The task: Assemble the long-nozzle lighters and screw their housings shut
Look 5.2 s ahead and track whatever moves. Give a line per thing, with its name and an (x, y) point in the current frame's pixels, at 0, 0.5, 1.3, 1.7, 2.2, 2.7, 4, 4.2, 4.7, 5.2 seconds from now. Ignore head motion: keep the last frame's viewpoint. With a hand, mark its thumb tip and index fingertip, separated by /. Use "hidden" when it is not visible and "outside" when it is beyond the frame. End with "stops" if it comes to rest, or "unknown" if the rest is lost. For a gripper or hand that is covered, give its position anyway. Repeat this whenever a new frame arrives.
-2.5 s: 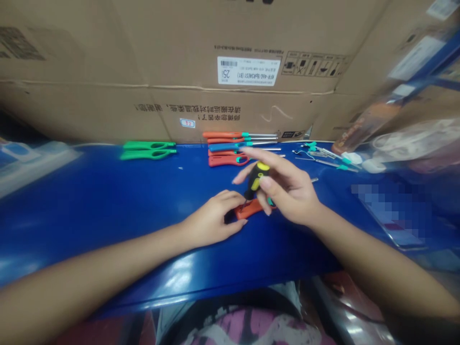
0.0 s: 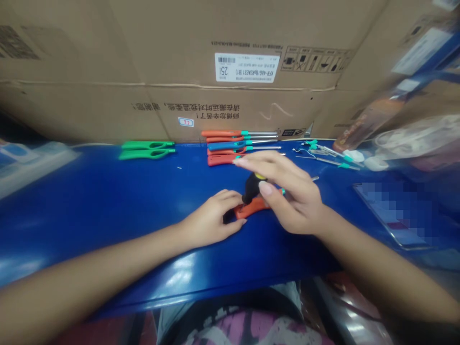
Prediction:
orange long-nozzle lighter: (259, 203) (259, 206) (253, 206) (234, 169) (238, 154) (241, 154) (240, 158) stops
black and yellow screwdriver: (252, 187) (251, 189) (293, 153) hidden hidden hidden (307, 162) stops
green lighter housing half: (146, 155) (146, 155) (146, 155) (146, 155) (146, 155) (146, 155) (242, 215) (234, 199) (225, 193) (232, 192)
green lighter housing half: (146, 152) (146, 152) (146, 152) (146, 152) (146, 152) (146, 152) (237, 213) (231, 197) (225, 191) (228, 182)
left hand: (245, 220)/(249, 212) (245, 220)/(250, 210) (225, 215)/(236, 205) (211, 177)/(214, 169) (221, 157)/(218, 150) (216, 156)/(215, 148) (233, 219)/(238, 216) (227, 213)/(234, 196) (219, 200)/(221, 186) (218, 200)/(219, 185)
right hand: (258, 190)/(239, 171) (259, 189)/(237, 179) (277, 147)/(276, 148) (297, 162)/(293, 159) (299, 178)/(288, 164) (301, 166)/(295, 158) (238, 221)/(238, 215) (246, 210)/(251, 209) (242, 202)/(247, 201) (247, 180)/(251, 183)

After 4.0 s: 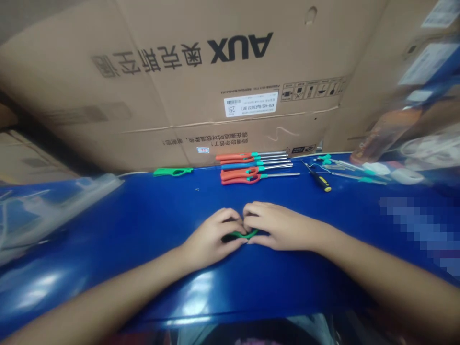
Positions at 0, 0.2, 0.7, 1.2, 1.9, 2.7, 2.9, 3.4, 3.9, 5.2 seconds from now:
green lighter housing half: (243, 236) (241, 223) (237, 217) (243, 214) (246, 231) (247, 227) (249, 226) (247, 225) (231, 230) (233, 229)
green lighter housing half: (243, 233) (241, 219) (237, 212) (239, 203) (238, 208) (242, 210) (245, 209) (245, 208) (227, 209) (229, 207)
metal nozzle tube with teal collar and wires: hidden hidden hidden hidden hidden (352, 179) (352, 179) (309, 182) (268, 185) (257, 217)
left hand: (245, 239)/(250, 236) (240, 233)/(245, 216) (232, 220)/(234, 206) (232, 219)/(232, 205) (232, 217)/(232, 201) (232, 222)/(238, 216) (231, 221)/(237, 217) (228, 222)/(235, 218) (218, 227)/(223, 219) (222, 220)/(227, 215)
right hand: (251, 241)/(250, 235) (259, 230)/(264, 229) (254, 222)/(259, 220) (257, 200)/(262, 203) (264, 218)/(265, 219) (261, 219)/(261, 218) (281, 179)/(277, 178) (339, 172)/(343, 169) (278, 189)/(276, 188) (264, 219)/(262, 220)

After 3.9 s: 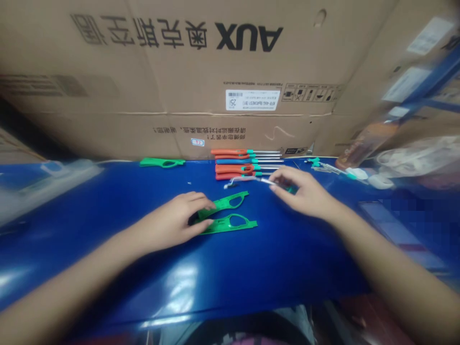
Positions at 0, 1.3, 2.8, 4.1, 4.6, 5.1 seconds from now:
metal nozzle tube with teal collar and wires: (267, 181) (254, 212) (258, 217) (257, 220) (259, 220) (263, 219)
left hand: (213, 222)/(217, 214) (217, 215)/(222, 210) (223, 223)/(231, 220) (225, 217)/(231, 217) (225, 222)/(231, 218) (221, 231)/(236, 222)
right hand: (274, 186)/(272, 186) (260, 215)/(257, 216) (255, 221)/(256, 221) (254, 220)/(257, 226) (256, 220)/(258, 225) (261, 219)/(264, 222)

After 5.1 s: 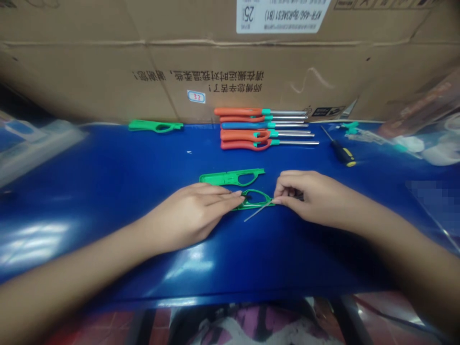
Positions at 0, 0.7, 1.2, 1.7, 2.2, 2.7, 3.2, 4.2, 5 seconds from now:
green lighter housing half: (241, 202) (240, 201) (237, 205) (237, 206) (236, 213) (237, 210) (238, 210) (239, 209) (237, 205)
metal nozzle tube with teal collar and wires: (282, 200) (286, 199) (280, 206) (280, 209) (277, 213) (276, 208) (276, 207) (279, 212) (277, 207)
left hand: (227, 212)/(246, 202) (229, 210)/(247, 199) (227, 216)/(252, 201) (224, 219)/(250, 204) (226, 227)/(246, 215) (231, 221)/(249, 214) (232, 222)/(249, 216) stops
right hand: (276, 198)/(280, 202) (277, 203)/(274, 200) (270, 211)/(269, 212) (271, 215)/(269, 215) (270, 221)/(267, 220) (263, 214)/(265, 214) (264, 210)/(265, 213) (269, 218)/(276, 219) (271, 214)/(266, 215)

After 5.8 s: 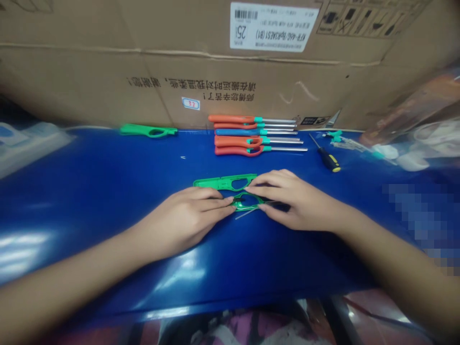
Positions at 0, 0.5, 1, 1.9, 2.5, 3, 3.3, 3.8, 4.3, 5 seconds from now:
green lighter housing half: (236, 203) (236, 205) (235, 206) (235, 206) (235, 206) (235, 204) (236, 204) (230, 206) (229, 210) (228, 213)
metal nozzle tube with teal collar and wires: (275, 202) (288, 204) (288, 204) (288, 204) (288, 204) (288, 204) (288, 204) (288, 204) hidden hidden
small teal plastic trigger: hidden hidden hidden hidden hidden (308, 146) (277, 160) (266, 173) (244, 204) (243, 206)
right hand: (263, 207)/(246, 195) (330, 144)/(323, 133) (340, 151)/(340, 139) (326, 147)/(330, 142) (328, 146)/(334, 144) (307, 139)/(311, 139) (281, 161)/(283, 163) (275, 180)/(277, 182) (257, 208)/(257, 211) (255, 208)/(253, 213)

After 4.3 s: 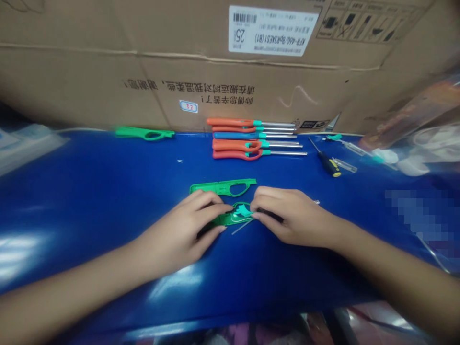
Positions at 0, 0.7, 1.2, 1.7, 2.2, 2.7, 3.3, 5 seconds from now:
left hand: (222, 225)/(237, 212) (224, 227)/(237, 213) (224, 229)/(238, 214) (224, 228)/(236, 215) (224, 228)/(234, 215) (224, 231)/(243, 216) (224, 230)/(242, 215) (219, 227)/(240, 224)
right hand: (256, 215)/(256, 218) (254, 215)/(252, 221) (253, 218)/(253, 223) (256, 218)/(252, 222) (252, 219)/(253, 223) (252, 221)/(254, 227) (249, 220)/(249, 222) (340, 167)/(340, 165)

